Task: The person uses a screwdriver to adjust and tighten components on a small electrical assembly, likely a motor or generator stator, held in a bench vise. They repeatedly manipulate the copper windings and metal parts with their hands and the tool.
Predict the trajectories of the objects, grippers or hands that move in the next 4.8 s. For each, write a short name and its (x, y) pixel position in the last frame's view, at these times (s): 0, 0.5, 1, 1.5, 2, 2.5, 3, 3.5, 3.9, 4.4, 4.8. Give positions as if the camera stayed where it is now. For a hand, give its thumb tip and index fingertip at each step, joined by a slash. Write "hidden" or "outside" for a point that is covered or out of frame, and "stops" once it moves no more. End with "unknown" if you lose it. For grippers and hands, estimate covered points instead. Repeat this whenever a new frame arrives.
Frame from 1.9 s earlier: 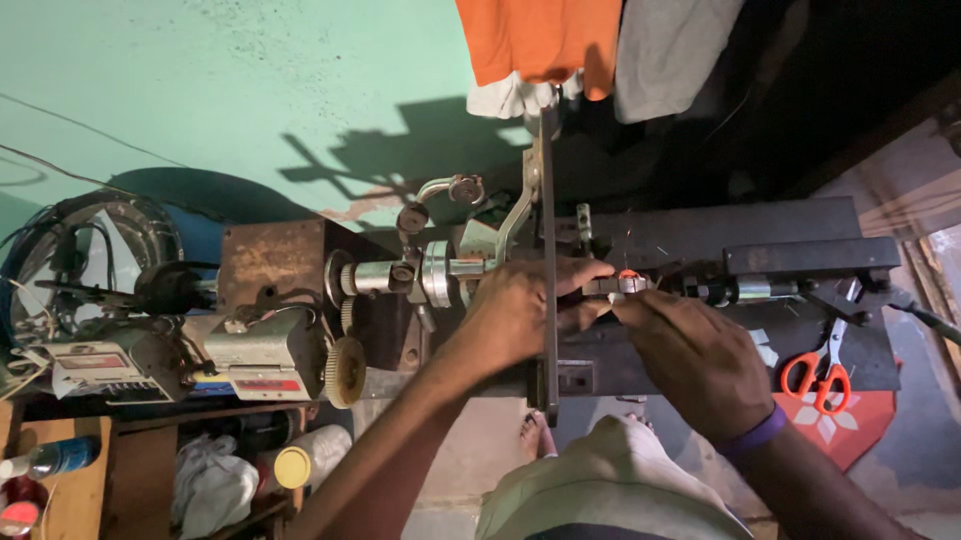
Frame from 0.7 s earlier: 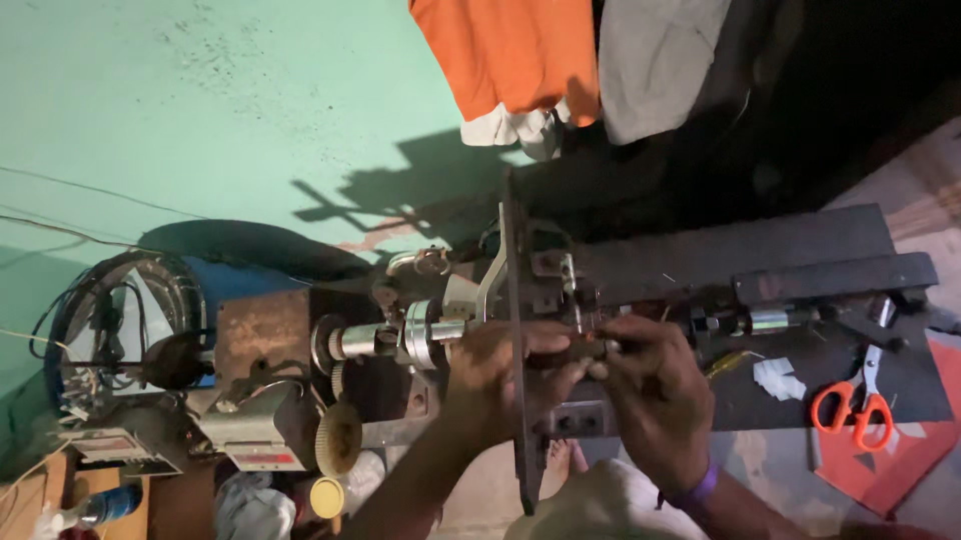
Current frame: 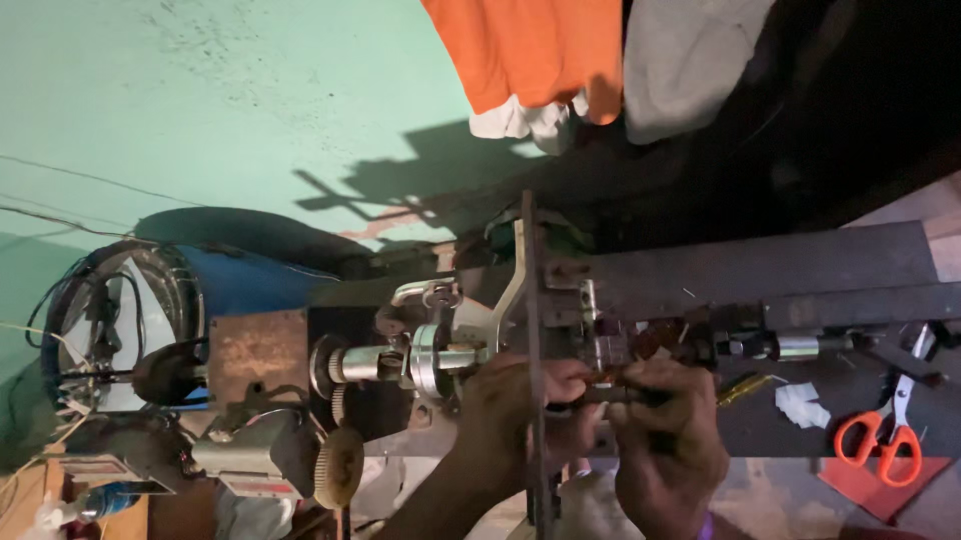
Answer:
orange-handled scissors: (887, 426) (887, 426) (887, 426) (887, 426) (887, 426) (887, 426) (887, 426) (887, 426) (887, 426) (881, 433) outside
copper-wound stator: (604, 390) (594, 402) (595, 408) (613, 411) (613, 409) (625, 410) (628, 418) (622, 433) stops
small white insulation paper piece: hidden hidden hidden hidden hidden hidden (769, 397) outside (712, 507) (695, 464) (742, 465)
left hand: (594, 412)/(569, 391) (593, 432)/(581, 379) (599, 425)/(597, 391) (601, 437)/(606, 395) (595, 426)/(615, 395) (598, 416)/(592, 372) (615, 438)/(610, 371) outside (713, 505)/(706, 482) (692, 477)/(689, 445) (736, 471)/(733, 444)
right hand: (615, 402)/(634, 413) (622, 413)/(615, 378) (617, 422)/(622, 379) (626, 409)/(650, 401) (635, 433)/(638, 419) (709, 428)/(713, 410) (790, 393)/(792, 385) (763, 477)/(746, 465) (821, 444)/(824, 423) (841, 454)/(891, 428) outside/(823, 515)

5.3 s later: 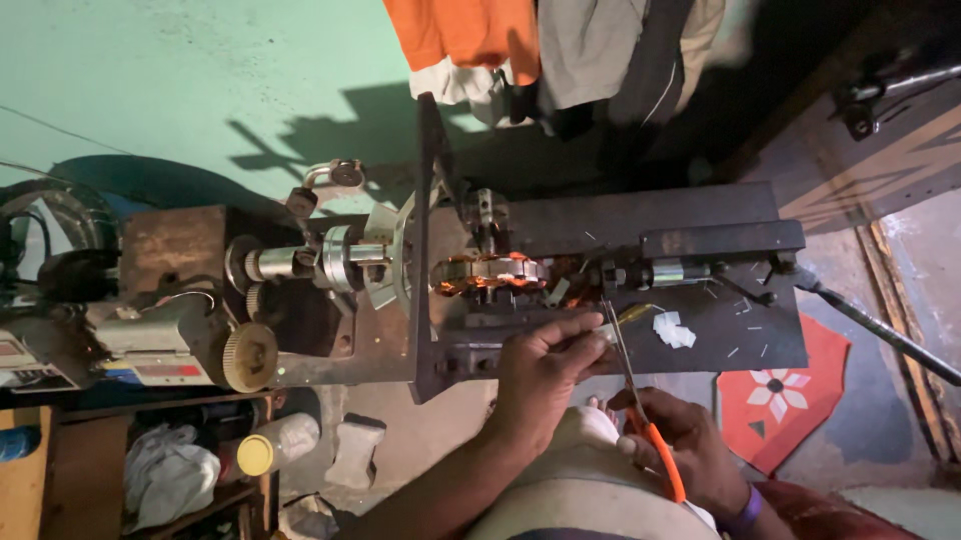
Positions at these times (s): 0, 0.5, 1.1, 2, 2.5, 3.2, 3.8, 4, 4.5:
orange-handled scissors: (641, 418) (756, 366) (742, 346) stops
small white insulation paper piece: (605, 334) (600, 333) (608, 379) (578, 423) (544, 427) (491, 472) (482, 282) (482, 279) (499, 287)
left hand: (597, 339)/(601, 319) (588, 339)/(594, 320) (591, 388)/(604, 379) (548, 420)/(566, 417) (528, 418)/(545, 419) (471, 462)/(471, 446) (462, 296)/(467, 254) (469, 292)/(473, 257) (476, 294)/(485, 256)
right hand: (623, 444)/(616, 412) (730, 390)/(761, 375) (620, 394)/(625, 372) (585, 432)/(587, 422) (563, 433)/(561, 417) (524, 470)/(523, 444) (499, 312)/(495, 286) (506, 310)/(495, 280) (530, 316)/(509, 291)

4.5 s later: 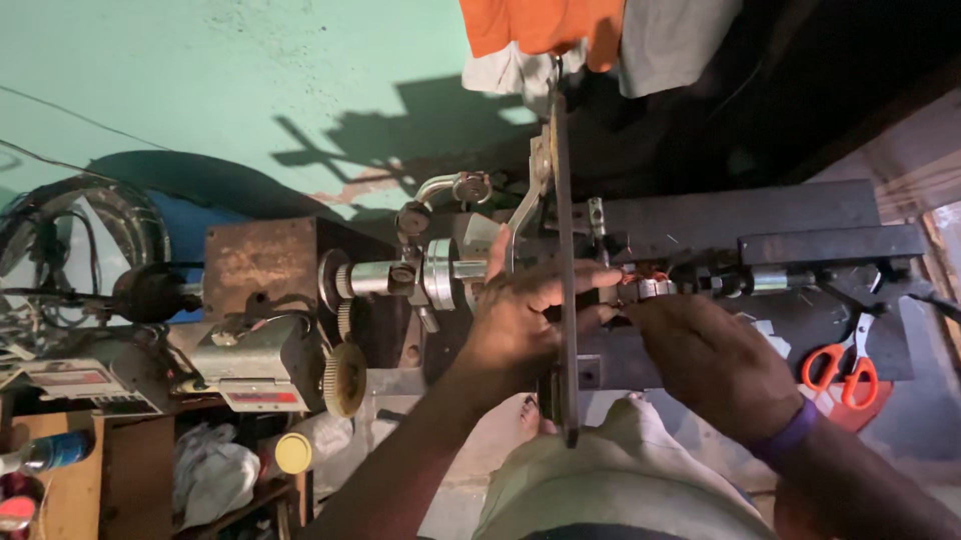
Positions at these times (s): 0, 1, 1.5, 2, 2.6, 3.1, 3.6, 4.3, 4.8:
copper-wound stator: (622, 291) (616, 291) (601, 291) (603, 288) (610, 286) (628, 290) (614, 284) (602, 285) (602, 282)
small white insulation paper piece: (620, 306) (624, 304) (615, 295) (618, 292) (601, 301) (619, 304) (609, 300) (589, 297) (563, 292)
left hand: (606, 317)/(617, 276) (607, 319)/(606, 261) (606, 318)/(602, 254) (604, 318)/(602, 255) (600, 316)/(607, 253) (590, 314)/(604, 255) (559, 308)/(589, 254) (549, 314)/(573, 258) (546, 305)/(548, 259)
right hand: (655, 337)/(637, 313) (665, 327)/(639, 308) (648, 327)/(625, 301) (661, 331)/(626, 300) (651, 335)/(616, 300) (664, 363)/(644, 327) (628, 326)/(638, 306) (624, 325)/(613, 305) (620, 324)/(654, 283)

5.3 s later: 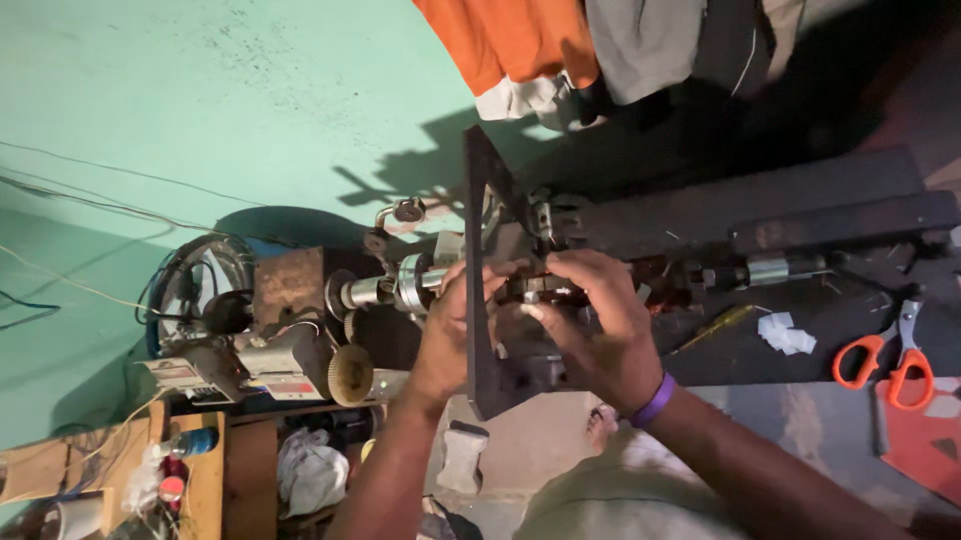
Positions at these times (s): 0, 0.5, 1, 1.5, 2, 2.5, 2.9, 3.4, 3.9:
copper-wound stator: (541, 285) (547, 283) (555, 280) (555, 285) (555, 286) (549, 299) (524, 287) (555, 291) (558, 295)
small white insulation paper piece: (530, 297) (544, 287) (550, 282) hidden hidden hidden hidden hidden hidden
left hand: (515, 318)/(504, 266) (536, 307)/(520, 279) (540, 300)/(531, 284) (542, 305)/(542, 274) (543, 300)/(536, 270) (530, 323)/(520, 272) (505, 307)/(492, 250) (541, 310)/(529, 278) (554, 309)/(532, 282)
right hand: (537, 311)/(555, 262) (554, 297)/(563, 287) (562, 290)/(571, 290) (560, 282)/(567, 283) (553, 295)/(570, 274) (548, 316)/(562, 273) (542, 307)/(531, 277) (576, 310)/(564, 261) (579, 312)/(584, 258)

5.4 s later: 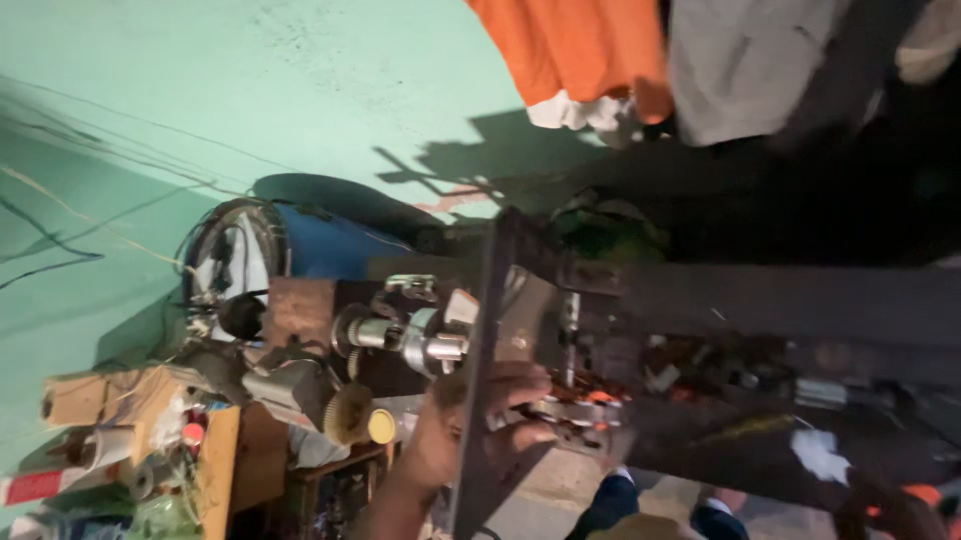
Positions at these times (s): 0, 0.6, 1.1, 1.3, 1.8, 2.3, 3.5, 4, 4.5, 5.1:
copper-wound stator: (571, 409) (587, 401) (604, 404) (604, 404) (605, 393) (586, 399) (596, 409) (592, 422) (578, 442) (563, 469)
small white insulation paper piece: hidden (819, 446) (856, 413) (740, 383) (673, 365) (668, 373) (671, 354) (672, 359) (684, 399) outside
left hand: (544, 435)/(531, 387) (562, 426)/(556, 361) (530, 522)/(487, 452) (623, 502)/(611, 436) (549, 392)/(577, 377) (543, 405)/(566, 362) (552, 420)/(568, 374) (557, 419)/(565, 370) (574, 421)/(539, 375) outside
right hand: (820, 470)/(842, 447) (826, 448)/(848, 442) (867, 435)/(873, 416) (747, 386)/(728, 377) (673, 371)/(652, 366) (668, 373)/(652, 359) (675, 352)/(658, 355) (677, 358)/(656, 357) (713, 385)/(714, 366) outside

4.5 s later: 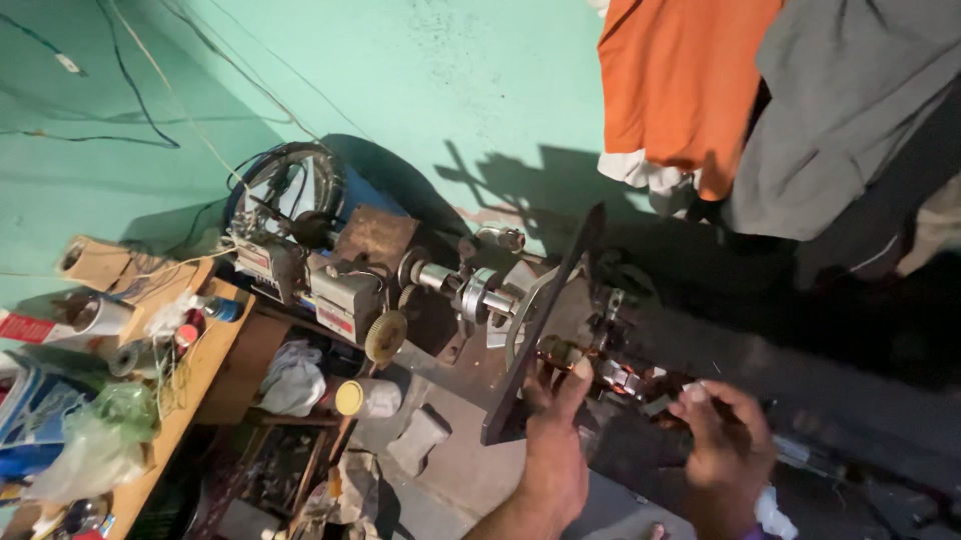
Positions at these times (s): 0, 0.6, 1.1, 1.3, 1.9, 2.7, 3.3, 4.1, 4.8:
yellow screwdriver: (710, 478) (710, 478) (710, 478) (710, 478) (710, 478) (710, 478) (710, 478) (744, 479) (723, 511)
small white insulation paper piece: (661, 403) (614, 512) (574, 527) (567, 528) (514, 514) (531, 518) outside hidden hidden
left hand: (583, 374)/(550, 348) (597, 510)/(612, 508) (543, 511)/(559, 519) (526, 512)/(541, 516) (493, 515)/(515, 507) (511, 505)/(519, 513) (503, 531)/(510, 519) (500, 339)/(521, 319) (605, 403)/(628, 352)
right hand: (689, 397)/(693, 386) (626, 523)/(644, 500) outside/(607, 538) outside (526, 537)/(527, 523) outside/(560, 537) outside (708, 486)/(719, 488) (672, 502)/(712, 487)

